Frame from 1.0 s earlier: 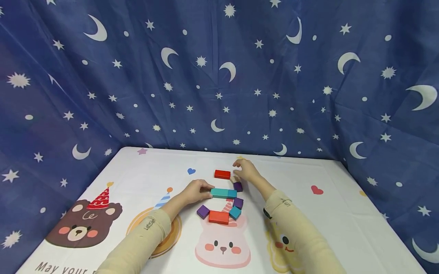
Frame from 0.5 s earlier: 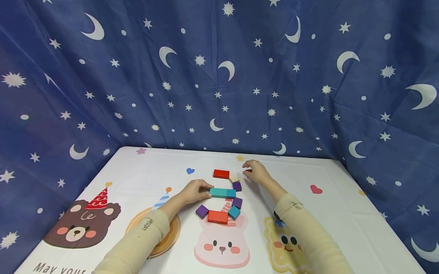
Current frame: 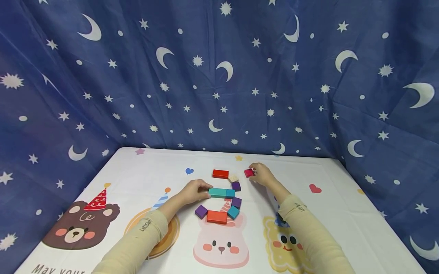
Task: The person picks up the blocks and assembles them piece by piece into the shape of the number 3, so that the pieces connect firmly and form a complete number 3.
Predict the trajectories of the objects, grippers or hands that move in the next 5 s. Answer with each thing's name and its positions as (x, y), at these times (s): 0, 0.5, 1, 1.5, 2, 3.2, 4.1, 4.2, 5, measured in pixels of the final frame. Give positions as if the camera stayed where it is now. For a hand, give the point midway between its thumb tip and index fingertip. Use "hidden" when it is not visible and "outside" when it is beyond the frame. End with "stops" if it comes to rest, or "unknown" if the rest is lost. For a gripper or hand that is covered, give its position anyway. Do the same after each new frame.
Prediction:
small pink block: (249, 173) (248, 171) (248, 171) (248, 172) (247, 172) (215, 166) (205, 175) stops
right hand: (249, 173) (250, 172) (249, 173) (248, 173) (247, 173) (215, 167) (206, 175) (206, 175) (206, 171)

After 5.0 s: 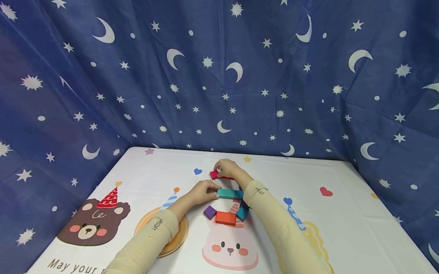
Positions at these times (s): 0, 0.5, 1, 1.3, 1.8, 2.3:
right hand: (215, 174) (216, 174) (217, 174) (218, 168) (226, 167) unknown

